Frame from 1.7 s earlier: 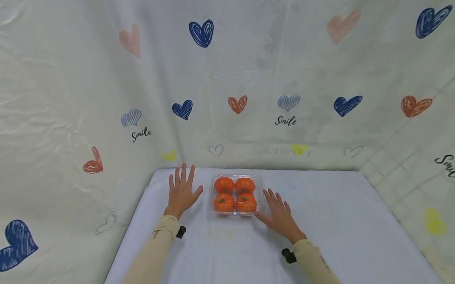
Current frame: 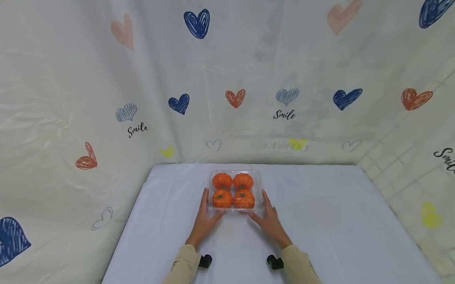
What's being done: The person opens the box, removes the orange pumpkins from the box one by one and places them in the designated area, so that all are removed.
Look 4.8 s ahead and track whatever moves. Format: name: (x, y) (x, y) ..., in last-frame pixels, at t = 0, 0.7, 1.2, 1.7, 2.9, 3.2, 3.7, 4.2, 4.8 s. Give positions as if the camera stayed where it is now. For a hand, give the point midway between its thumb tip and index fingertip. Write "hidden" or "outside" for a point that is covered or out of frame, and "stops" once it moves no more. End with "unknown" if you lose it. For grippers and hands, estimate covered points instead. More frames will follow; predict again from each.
left hand: (221, 199) (220, 200) (219, 200) (215, 200) (211, 198) (218, 198) (222, 203) (221, 206) (221, 207)
right hand: (262, 203) (262, 203) (261, 202) (261, 202) (268, 199) (268, 188) (269, 157) (269, 152) (268, 163)

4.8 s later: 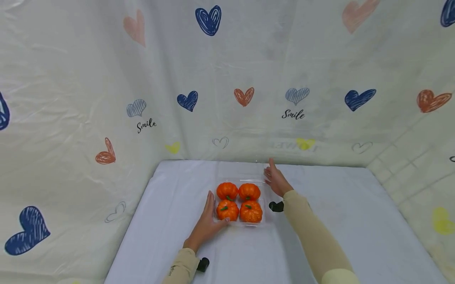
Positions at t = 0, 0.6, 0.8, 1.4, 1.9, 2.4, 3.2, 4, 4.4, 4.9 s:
small orange pumpkin: (249, 192) (249, 192) (249, 192) (248, 192) (251, 186) (263, 182) (280, 185) (280, 195) stops
right hand: (275, 162) (257, 166) (250, 177) (251, 191) (255, 184) (269, 178) (292, 181) (294, 191) (296, 192) (300, 186)

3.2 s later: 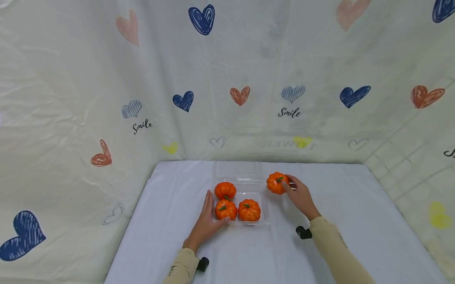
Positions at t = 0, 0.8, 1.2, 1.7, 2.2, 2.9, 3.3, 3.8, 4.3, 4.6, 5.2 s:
small orange pumpkin: (277, 183) (278, 194) stops
small orange pumpkin: (249, 210) (249, 210) (249, 210) (249, 210) (249, 210) (249, 210) (249, 210) (247, 210) (247, 208) (248, 205) (259, 203)
right hand: (289, 179) (291, 189) (294, 189) (298, 184) (289, 177) (264, 186) (251, 198) (247, 209) (248, 206) (250, 202) (261, 200)

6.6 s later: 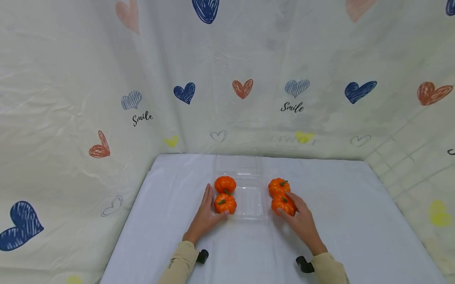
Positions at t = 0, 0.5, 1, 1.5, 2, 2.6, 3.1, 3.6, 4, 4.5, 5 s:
right hand: (288, 201) (287, 205) (286, 207) (287, 205) (285, 191) (266, 178) (248, 175) (237, 176) (229, 183) (228, 186) (233, 183)

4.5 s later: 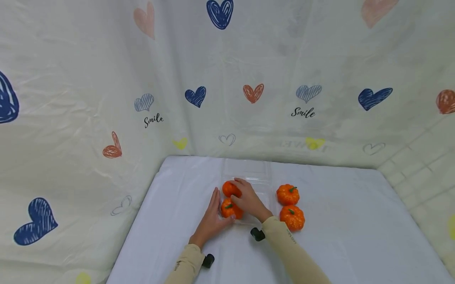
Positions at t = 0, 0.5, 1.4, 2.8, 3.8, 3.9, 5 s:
small orange pumpkin: (232, 189) (236, 188) (246, 182) (268, 180) (293, 178) (295, 178) (314, 192)
right hand: (236, 190) (241, 187) (254, 180) (280, 176) (308, 176) (310, 176) (331, 189)

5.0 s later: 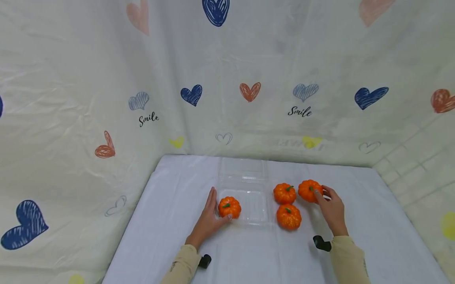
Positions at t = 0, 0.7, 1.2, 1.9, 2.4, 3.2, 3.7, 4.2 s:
right hand: (327, 188) (324, 192) (326, 192) (331, 192) (326, 181) (299, 176) (271, 179) (249, 186)

